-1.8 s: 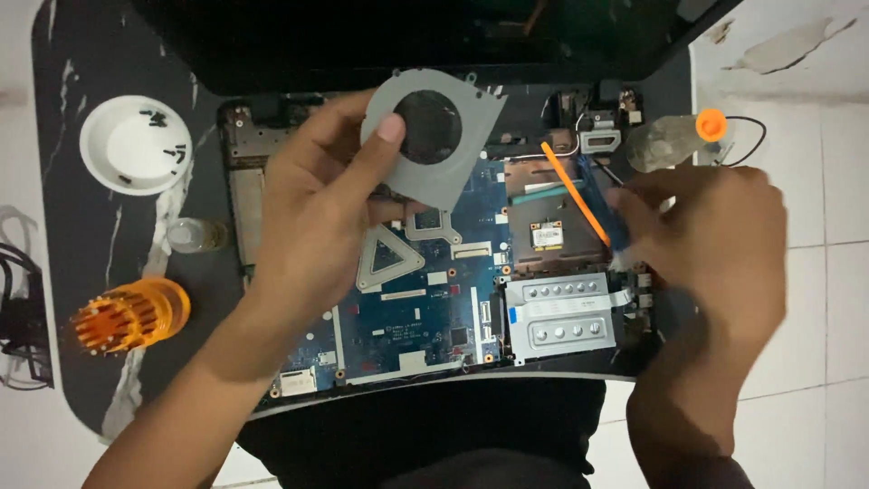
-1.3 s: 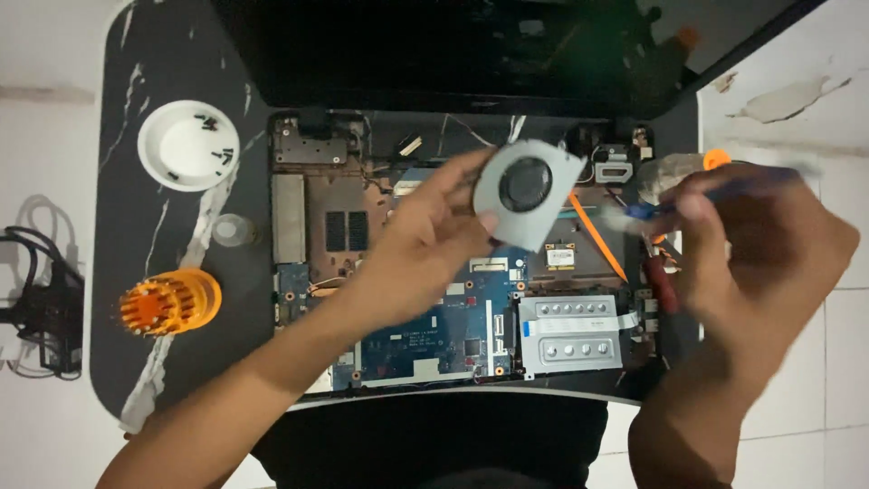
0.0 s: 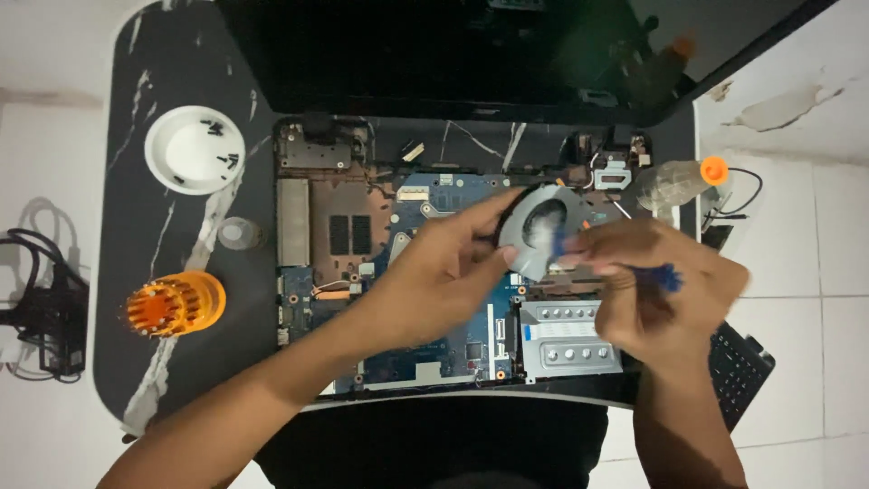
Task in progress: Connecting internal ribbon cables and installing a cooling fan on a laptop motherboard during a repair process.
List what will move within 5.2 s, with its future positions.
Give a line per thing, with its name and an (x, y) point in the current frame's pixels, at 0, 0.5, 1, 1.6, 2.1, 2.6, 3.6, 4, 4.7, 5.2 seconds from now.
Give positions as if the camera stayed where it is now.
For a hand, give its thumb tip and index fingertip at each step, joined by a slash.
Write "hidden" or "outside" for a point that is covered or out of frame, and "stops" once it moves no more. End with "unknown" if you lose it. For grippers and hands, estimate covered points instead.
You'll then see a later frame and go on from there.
gray laptop cooling fan: (545, 230) (544, 230) (480, 153) (482, 188) (473, 210) (493, 199) (481, 221) (479, 226) (484, 221) (475, 219)
small blue cleaning brush: (608, 261) (609, 255) (629, 222) (596, 212) stops
left hand: (517, 259)/(539, 188) (519, 255)/(538, 189) (461, 178)/(452, 124) (463, 202)/(467, 153) (434, 197)/(459, 165) (457, 200)/(462, 134) (446, 210)/(459, 164) (417, 190)/(417, 199) (414, 185)/(429, 182) (434, 180)/(436, 165)
right hand: (613, 250)/(589, 258) (616, 244)/(595, 256) (638, 228)/(637, 219) (624, 192)/(615, 169) (509, 222)/(503, 203) (553, 223)/(523, 209) (499, 246)/(535, 157) (522, 232)/(527, 168) (520, 229)/(526, 168) (511, 234)/(524, 174)

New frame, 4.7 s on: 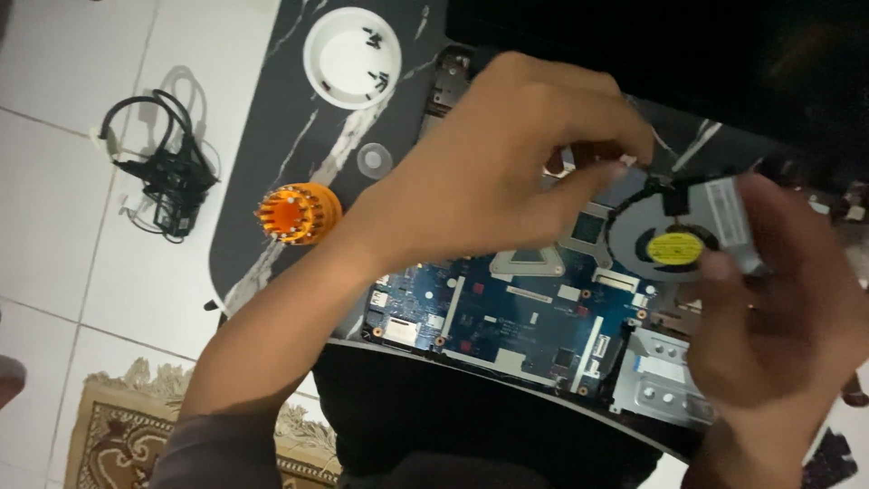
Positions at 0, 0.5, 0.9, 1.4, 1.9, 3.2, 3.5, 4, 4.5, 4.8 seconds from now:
gray laptop cooling fan: (679, 234) (672, 229) (614, 226) (518, 204) (533, 204) (564, 149) (566, 138) (554, 138) (584, 160) (561, 163)
left hand: (622, 168)/(643, 170) (658, 171)/(675, 153) (605, 211)/(617, 163) (492, 159)/(518, 138) (469, 127)/(512, 91) (518, 61)/(493, 10) (530, 53)/outside (475, 81)/(508, 41) (528, 133)/(527, 119) (504, 174)/(534, 79)
right hand: (707, 254)/(751, 184) (694, 256)/(749, 191) (618, 287)/(699, 168) (498, 242)/(515, 147) (518, 246)/(559, 150) (619, 163)/(643, 83) (605, 163)/(627, 77) (613, 114)/(619, 57) (630, 157)/(671, 67) (575, 177)/(597, 97)

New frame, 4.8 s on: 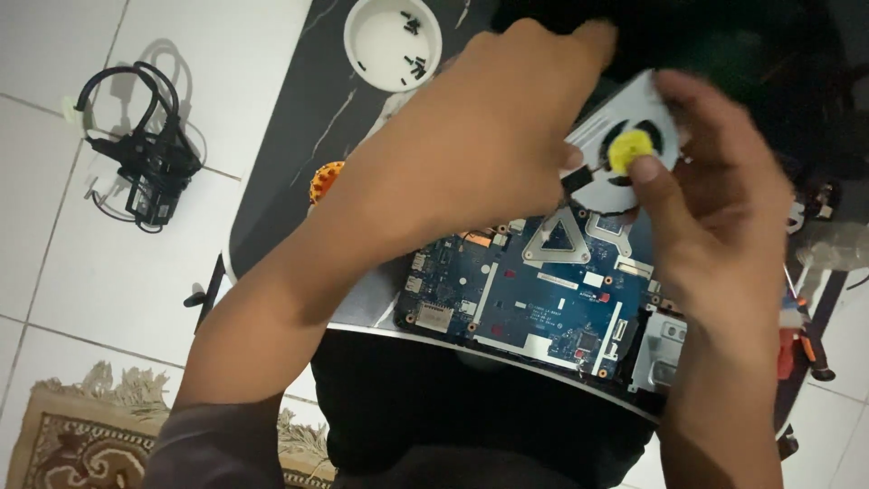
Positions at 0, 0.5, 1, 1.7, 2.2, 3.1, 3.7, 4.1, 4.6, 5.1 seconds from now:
gray laptop cooling fan: (622, 145) (592, 160) (588, 162) (579, 143) (582, 144) (547, 168) (536, 178) stops
left hand: (562, 155)/(604, 65) (545, 136)/(590, 93) (543, 141)/(583, 97) (503, 140)/(560, 83) (508, 127)/(563, 77) (487, 163)/(530, 113) (491, 162)/(509, 159) (484, 166)/(501, 176) (482, 166)/(501, 171) (478, 198)/(510, 148)
right hand: (633, 159)/(661, 85) (619, 165)/(634, 93) (620, 164)/(629, 102) (610, 190)/(624, 104) (589, 210)/(633, 101) (541, 228)/(563, 118) (537, 222)/(533, 128) (538, 218)/(532, 141) (543, 220)/(527, 143) (534, 217)/(536, 128)

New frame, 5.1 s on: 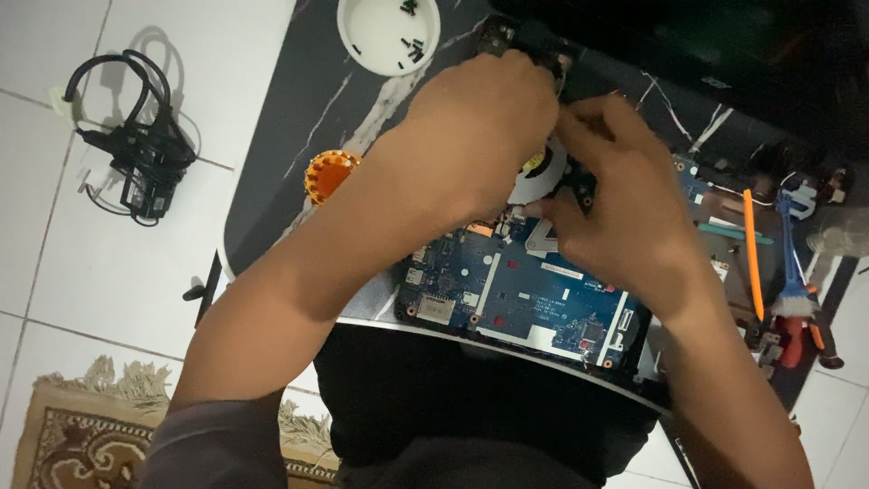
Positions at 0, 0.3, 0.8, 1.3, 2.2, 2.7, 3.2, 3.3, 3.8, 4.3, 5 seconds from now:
left hand: (478, 188)/(511, 135) (472, 184)/(502, 140) (470, 182)/(499, 146) (473, 167)/(512, 136) (472, 177)/(513, 115) (471, 127)/(504, 119) (460, 135)/(503, 124) (460, 138)/(508, 117) (473, 151)/(508, 121) (483, 174)/(528, 105) (483, 128)/(514, 119)
right hand: (538, 207)/(539, 113) (539, 207)/(543, 113) (548, 205)/(544, 119) (556, 204)/(548, 122) (626, 329)/(619, 239) (619, 329)/(609, 236) (617, 325)/(603, 235) (617, 323)/(603, 234) (617, 322)/(601, 233) stops

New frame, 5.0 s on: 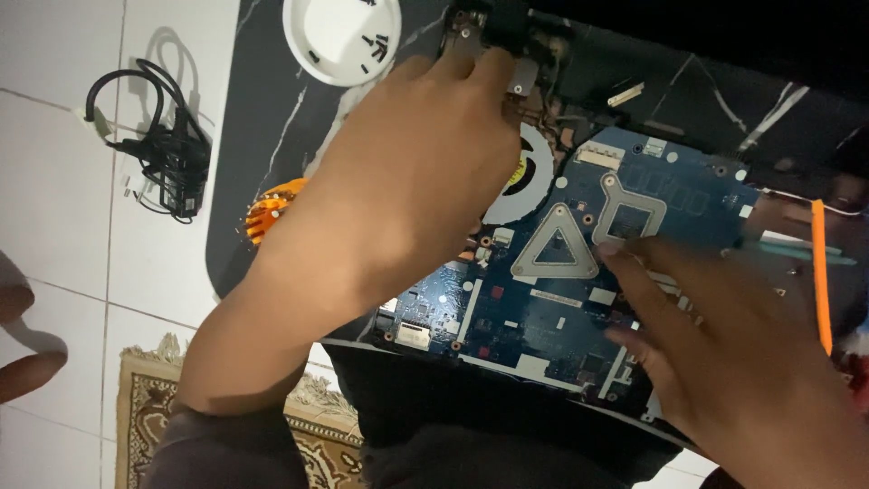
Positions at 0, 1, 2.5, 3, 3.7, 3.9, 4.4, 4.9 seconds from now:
gray laptop cooling fan: (523, 174) (520, 171) (523, 174) (520, 172) (526, 173) (534, 185) (505, 135) (505, 135)
left hand: (457, 139)/(496, 124) (450, 179)/(501, 105) (445, 133)/(486, 131) (442, 158)/(487, 127) (453, 143)/(491, 129) (458, 163)/(504, 164) (478, 210)/(487, 237) (505, 227)/(512, 233)
right hand: (626, 345)/(610, 257) (625, 342)/(606, 253) (628, 352)/(608, 259) (623, 345)/(608, 256) (534, 341)/(518, 279) (499, 347)/(496, 271) (505, 339)/(503, 269) (505, 343)/(503, 268)

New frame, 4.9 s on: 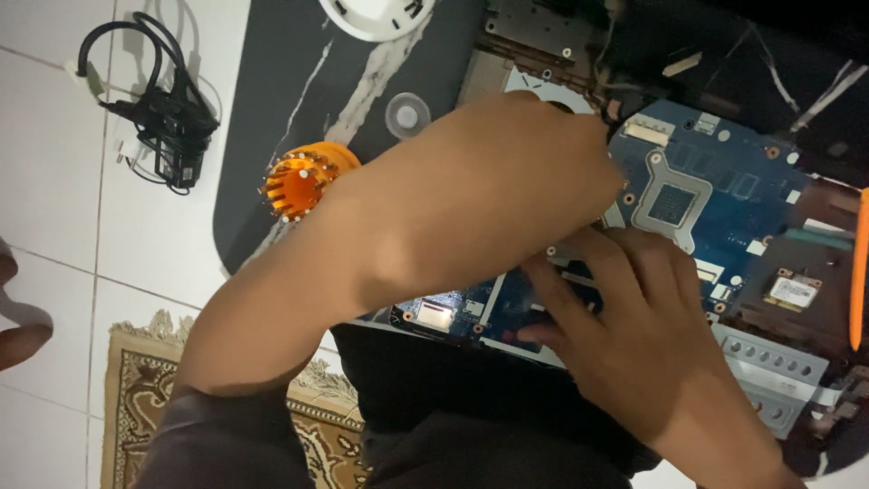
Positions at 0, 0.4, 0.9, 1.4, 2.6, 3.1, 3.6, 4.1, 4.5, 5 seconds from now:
left hand: (538, 211)/(546, 218) (531, 192)/(529, 215) (508, 183)/(507, 214) (529, 190)/(524, 221) (476, 202)/(459, 246) (527, 235)/(519, 235) (522, 234)/(516, 227) (527, 226)/(518, 222) (523, 230)/(520, 227) (534, 243)/(529, 234)
right hand: (526, 333)/(532, 255) (524, 330)/(533, 249) (506, 327)/(523, 246) (521, 331)/(531, 250) (533, 355)/(542, 261) (521, 355)/(539, 250) (490, 339)/(540, 236) (525, 335)/(553, 246) (522, 338)/(554, 246) (530, 343)/(560, 249)

